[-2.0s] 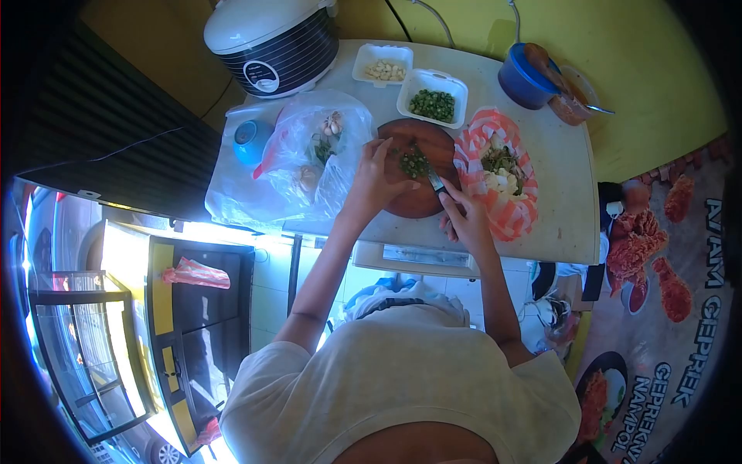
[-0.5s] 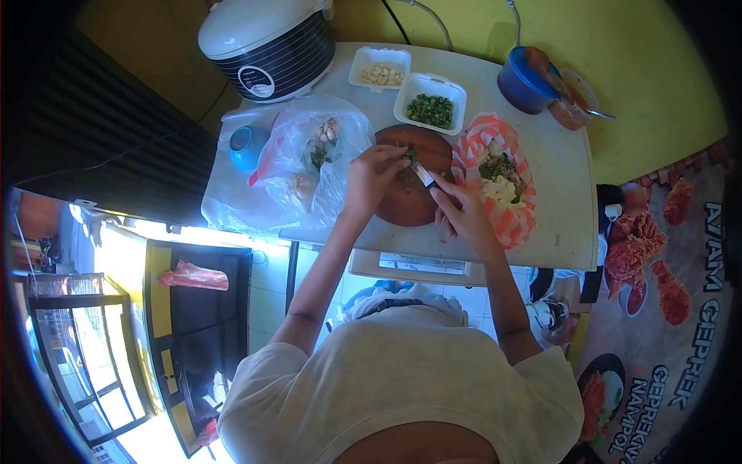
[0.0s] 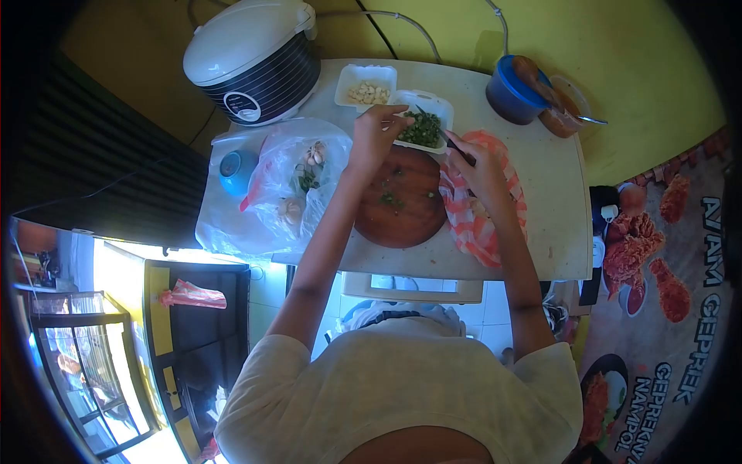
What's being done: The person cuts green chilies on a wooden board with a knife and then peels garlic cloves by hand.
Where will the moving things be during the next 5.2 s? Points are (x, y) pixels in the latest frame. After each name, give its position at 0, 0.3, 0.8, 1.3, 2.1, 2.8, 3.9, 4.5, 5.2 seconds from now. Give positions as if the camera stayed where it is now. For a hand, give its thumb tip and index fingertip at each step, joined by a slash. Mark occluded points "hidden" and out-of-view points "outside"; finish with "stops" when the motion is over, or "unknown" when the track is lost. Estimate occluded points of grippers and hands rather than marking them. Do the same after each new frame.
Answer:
black-handled kitchen knife: (445, 139) (454, 160) (436, 213) (423, 197) (429, 220) (415, 225) (439, 146) (443, 159) (429, 224)
small pile of chopped green chilies: (391, 201) (391, 201) (391, 201) (391, 201) (392, 200) (397, 199) (422, 122) (417, 125) hidden
left hand: (410, 122)/(405, 107) (404, 148)/(399, 132) (385, 209)/(376, 178) (388, 225)/(374, 188) (404, 214)/(390, 177) (393, 207)/(387, 185) (422, 126)/(418, 109) (408, 148)/(406, 127) (402, 216)/(397, 190)
right hand: (450, 152)/(448, 131) (459, 176)/(455, 156) (439, 230)/(440, 207) (430, 207)/(425, 190) (432, 237)/(433, 213) (415, 239)/(414, 213) (441, 162)/(440, 137) (450, 174)/(446, 150) (436, 242)/(433, 219)

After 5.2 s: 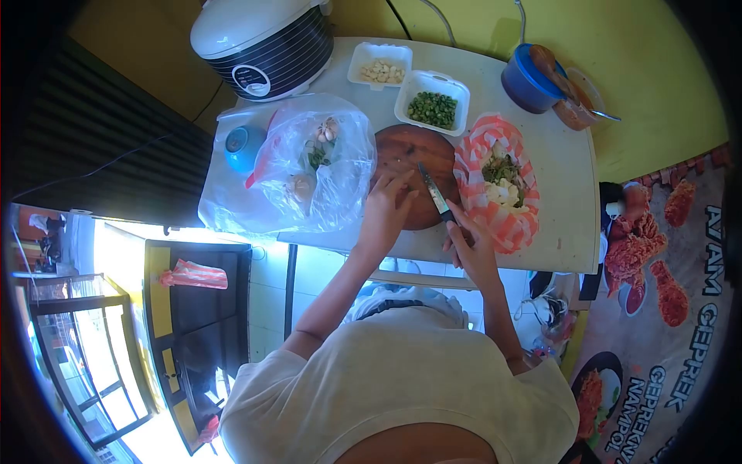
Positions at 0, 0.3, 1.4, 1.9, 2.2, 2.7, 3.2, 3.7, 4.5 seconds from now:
black-handled kitchen knife: (442, 206) (436, 205) (465, 115) (465, 121) (436, 148) (443, 155) stops
left hand: (415, 197)/(411, 171) (416, 195)/(417, 167) (400, 112)/(400, 91) (367, 102)/(359, 80) (329, 171)/(322, 152) (315, 185)/(297, 157) (307, 207)/(259, 164) (282, 184)/(277, 159) (282, 159)/(281, 140)
right hand: (449, 225)/(447, 201) (442, 224)/(440, 201) (476, 123)/(467, 112) (476, 137)/(468, 112) (442, 171)/(430, 152) (349, 173)/(333, 160) (322, 176)/(327, 142) (316, 170)/(320, 155) (313, 141)/(313, 135)

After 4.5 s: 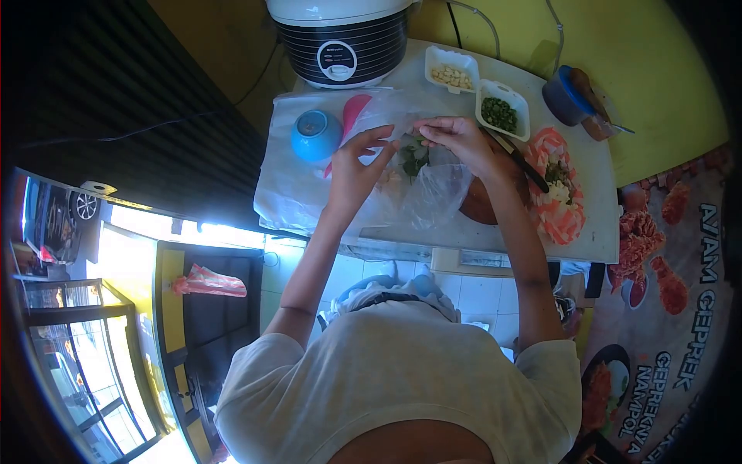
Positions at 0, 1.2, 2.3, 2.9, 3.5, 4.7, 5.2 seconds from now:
small green chili: (415, 128) (425, 161) (461, 161) (498, 161) (504, 164) hidden hidden
left hand: (396, 146)/(390, 126) (421, 164)/(414, 153) (461, 161)/(461, 159) (497, 165)/(497, 157) (507, 170)/(505, 163) (400, 163)/(400, 149) (397, 158)/(394, 152)
right hand: (421, 132)/(413, 127) (435, 162)/(433, 154) (504, 147)/(497, 138) (521, 168)/(519, 155) (566, 168)/(567, 165) (425, 171)/(414, 163) (411, 154)/(407, 146)

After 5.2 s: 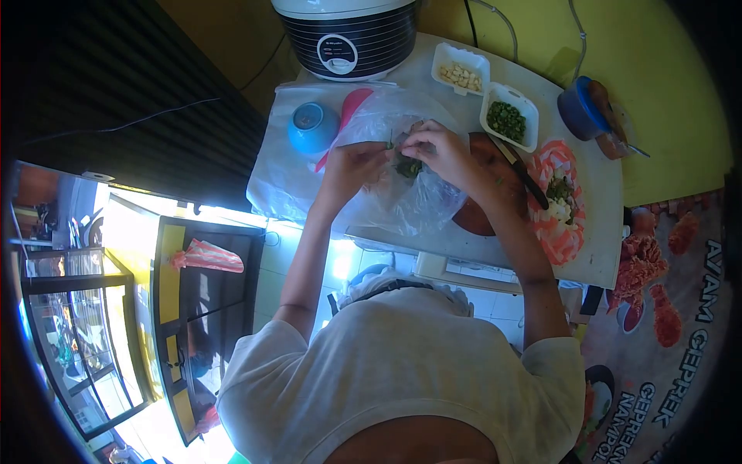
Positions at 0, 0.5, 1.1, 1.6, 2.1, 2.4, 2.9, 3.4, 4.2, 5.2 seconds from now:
few green chilies: (388, 146) (380, 145) (389, 147) (389, 155) (393, 149) (392, 157) (405, 163) (468, 173) (518, 196) (497, 190)
left hand: (388, 159)/(388, 152) (377, 155)/(377, 145) (383, 156)/(384, 145) (385, 166)/(382, 157) (391, 158)/(394, 152) (388, 166)/(397, 166) (402, 176)/(407, 173) (465, 182)/(467, 183) (514, 207)/(517, 200) (498, 180)/(494, 166)
right hand: (403, 157)/(400, 148) (412, 181)/(412, 171) (496, 168)/(498, 160) (403, 168)/(401, 160) (403, 152)/(393, 153) (403, 158)/(398, 152) (417, 184)/(415, 167) (483, 187)/(488, 175) (548, 191)/(542, 186) (562, 194)/(568, 184)

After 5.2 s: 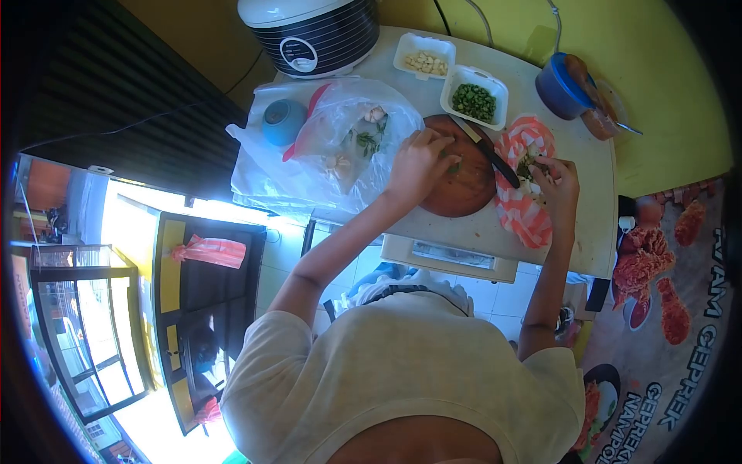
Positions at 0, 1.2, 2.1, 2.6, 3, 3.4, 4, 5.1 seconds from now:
few green chilies: hidden (365, 142) (361, 139) (357, 146) (363, 140) (364, 144) (382, 155) (454, 157)
left hand: (453, 156)/(449, 143) (343, 116)/(345, 110) (355, 144)/(358, 141) (355, 142)/(358, 150) (357, 142)/(364, 145) (359, 150)/(370, 156) (372, 161)/(381, 160) (444, 160)/(453, 167)
right hand: (533, 170)/(540, 159) (372, 145)/(380, 136) (367, 146)/(367, 136) (365, 150)/(364, 143) (371, 145)/(372, 135) (375, 150)/(371, 145) (388, 152)/(386, 144) (464, 153)/(452, 157)

